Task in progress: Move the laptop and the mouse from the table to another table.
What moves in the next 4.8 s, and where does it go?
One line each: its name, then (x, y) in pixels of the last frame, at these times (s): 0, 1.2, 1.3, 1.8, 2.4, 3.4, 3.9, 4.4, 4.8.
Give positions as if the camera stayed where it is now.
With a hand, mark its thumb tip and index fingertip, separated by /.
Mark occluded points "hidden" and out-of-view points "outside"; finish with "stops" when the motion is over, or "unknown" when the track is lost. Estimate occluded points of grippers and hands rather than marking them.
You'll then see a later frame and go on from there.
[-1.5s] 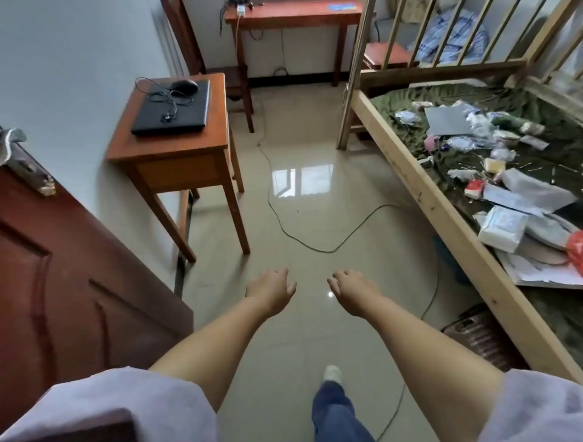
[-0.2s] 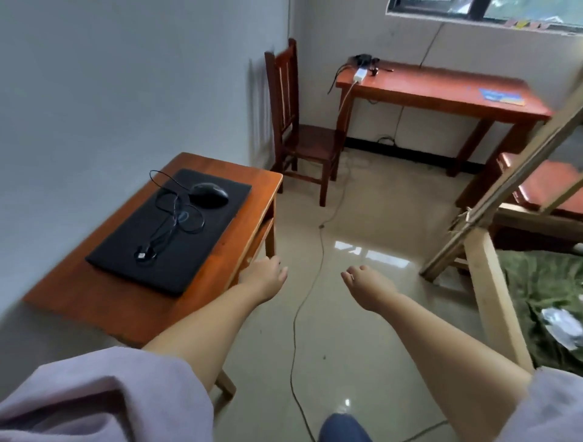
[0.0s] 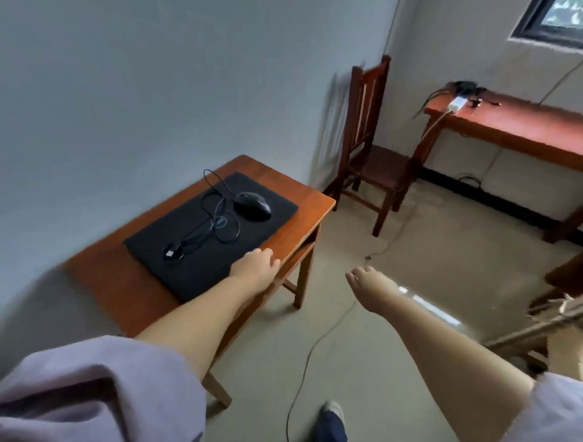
black Dell laptop: (211, 233) (228, 237) (229, 236) (293, 199) (478, 207) (568, 147) (571, 132) stops
black wired mouse: (252, 205) (257, 214) (260, 212) (328, 192) (524, 218) outside outside stops
mouse cable with USB plug: (171, 252) (174, 258) (173, 256) (246, 190) (442, 179) (541, 126) (543, 118) stops
left hand: (278, 256)/(271, 256) (139, 255)/(146, 282) (141, 252)/(151, 279) (223, 178)/(222, 203) (420, 167)/(407, 184) (524, 119)/(508, 132) (526, 113)/(515, 125) (534, 114)/(523, 125) (533, 114)/(519, 123)
right hand: (358, 282)/(350, 274) (257, 186)/(272, 195) (258, 184)/(272, 197) (340, 168)/(343, 187) (555, 202)/(548, 223) outside outside stops

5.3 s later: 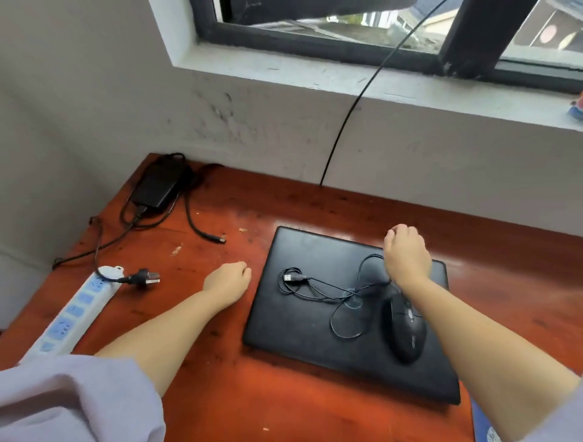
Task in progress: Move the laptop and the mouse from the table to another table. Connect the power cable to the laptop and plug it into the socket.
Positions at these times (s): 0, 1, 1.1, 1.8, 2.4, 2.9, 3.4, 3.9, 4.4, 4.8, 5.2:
black Dell laptop: (353, 310) (340, 299) (339, 296) (326, 274) (318, 265) (314, 275) (196, 321) stops
black charger cable with barrel connector: (214, 239) (254, 232) (258, 231) (274, 220) (283, 223) (274, 240) (263, 236) stops
black power cord with mains plug: (142, 278) (142, 278) (142, 278) (142, 278) (142, 278) (142, 278) (142, 278) (141, 277) (88, 273) (90, 274) (89, 278)
left hand: (246, 266)/(241, 280) (250, 234)/(252, 231) (254, 231)/(257, 229) (269, 218)/(274, 218) (279, 219)/(283, 220) (274, 237)/(271, 231) (225, 244)/(228, 238) (107, 299)/(85, 285) (111, 300)/(85, 288) stops
right hand: (393, 232)/(396, 235) (278, 221)/(293, 240) (278, 220)/(295, 238) (296, 202)/(307, 220) (297, 201)/(303, 222) (288, 223)/(293, 233) (243, 234)/(242, 232) (133, 281)/(137, 270) (91, 265)/(81, 266) (91, 268)/(85, 268) (85, 271)/(85, 273)

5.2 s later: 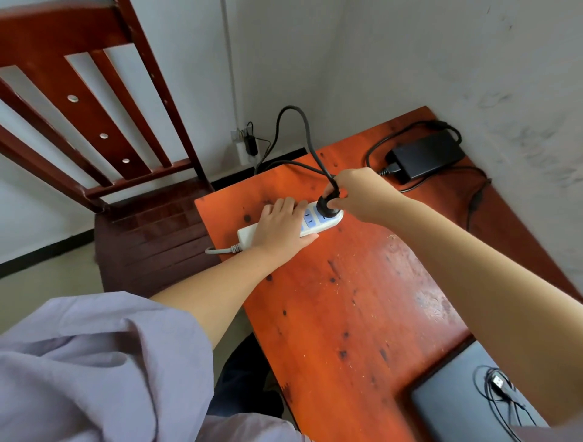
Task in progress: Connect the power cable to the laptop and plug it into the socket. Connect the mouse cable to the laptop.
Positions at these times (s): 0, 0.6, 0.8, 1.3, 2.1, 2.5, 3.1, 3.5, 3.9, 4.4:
black power cord with mains plug: (328, 206) (330, 205) (330, 204) (334, 202) (325, 209) (328, 210) (340, 213) hidden hidden hidden
mouse cable with USB plug: (501, 386) (501, 386) (501, 386) (501, 386) (501, 386) (501, 386) (501, 386) (506, 407) outside outside
left hand: (315, 231)/(301, 201) (316, 228)/(302, 199) (315, 229)/(301, 200) (315, 229)/(302, 198) (316, 230)/(301, 201) (314, 229)/(305, 196) (490, 373)/(498, 362) (507, 412)/(510, 393) outside outside
right hand: (332, 198)/(325, 196) (334, 200)/(330, 195) (335, 197)/(330, 193) (340, 197)/(334, 191) (327, 200)/(332, 201) (331, 216)/(333, 202) outside outside outside outside

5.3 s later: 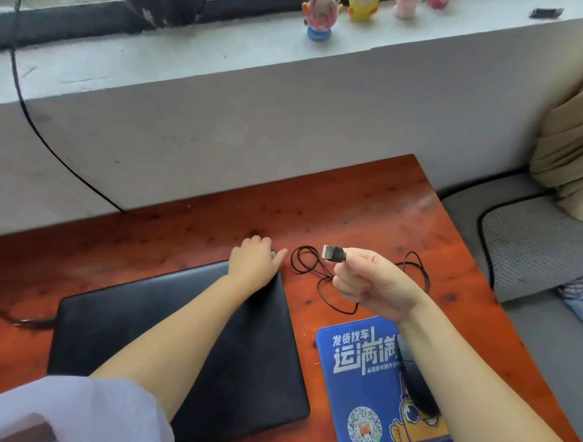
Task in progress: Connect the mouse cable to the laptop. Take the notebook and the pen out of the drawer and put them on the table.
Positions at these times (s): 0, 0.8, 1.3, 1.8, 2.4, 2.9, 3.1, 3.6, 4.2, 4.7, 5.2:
black Dell laptop: (182, 355) (180, 367) (170, 375) (170, 375) (173, 377) (171, 379) (178, 375) (183, 359) (192, 356) stops
mouse cable with USB plug: (334, 253) (276, 276) (260, 269) (255, 268) (264, 274) (262, 276) (269, 276) (285, 275) stops
left hand: (283, 248)/(266, 251) (253, 227)/(244, 239) (240, 224)/(234, 242) (243, 226)/(234, 240) (252, 230)/(244, 246) (248, 230)/(240, 247) (256, 231)/(247, 245) (271, 250)/(267, 257) (248, 257)/(245, 255) (316, 413)/(317, 405) outside
right hand: (341, 251)/(324, 263) (288, 257)/(280, 269) (264, 257)/(275, 279) (255, 255)/(281, 270) (259, 261)/(291, 274) (254, 264)/(281, 278) (264, 264)/(289, 281) (293, 269)/(286, 265) (306, 272)/(304, 246) outside/(395, 436) outside

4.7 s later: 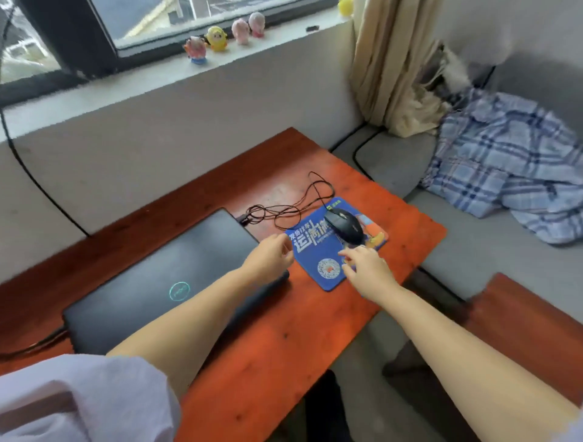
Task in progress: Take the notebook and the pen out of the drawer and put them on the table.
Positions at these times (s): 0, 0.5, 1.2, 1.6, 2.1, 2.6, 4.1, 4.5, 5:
gray pen with black cap: hidden hidden hidden hidden hidden (474, 426) outside outside outside
left hand: (288, 251)/(288, 252) (446, 393)/(438, 393) (443, 391)/(433, 361) (440, 387)/(429, 380) (434, 421)/(430, 413) (411, 427)/(404, 425) (496, 420)/(481, 414) outside outside
right hand: (343, 263)/(339, 250) outside outside outside outside outside outside outside outside

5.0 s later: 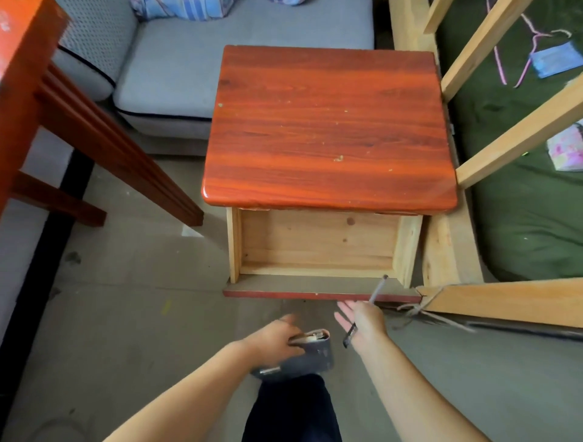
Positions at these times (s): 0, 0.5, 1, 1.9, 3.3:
wooden drawer with red front: (322, 284) (327, 264) (324, 213) (315, 255) hidden
gray ring-binder notebook: (296, 357) (290, 313) (282, 201) hidden hidden
gray pen with black cap: (365, 311) (385, 299) (373, 239) (324, 210) outside
left hand: (300, 348)/(295, 348) (295, 318)/(291, 314) (294, 243)/(301, 232) outside unknown
right hand: (354, 310)/(358, 301) (365, 286)/(356, 278) (353, 237)/(356, 216) (315, 213)/(288, 172) outside

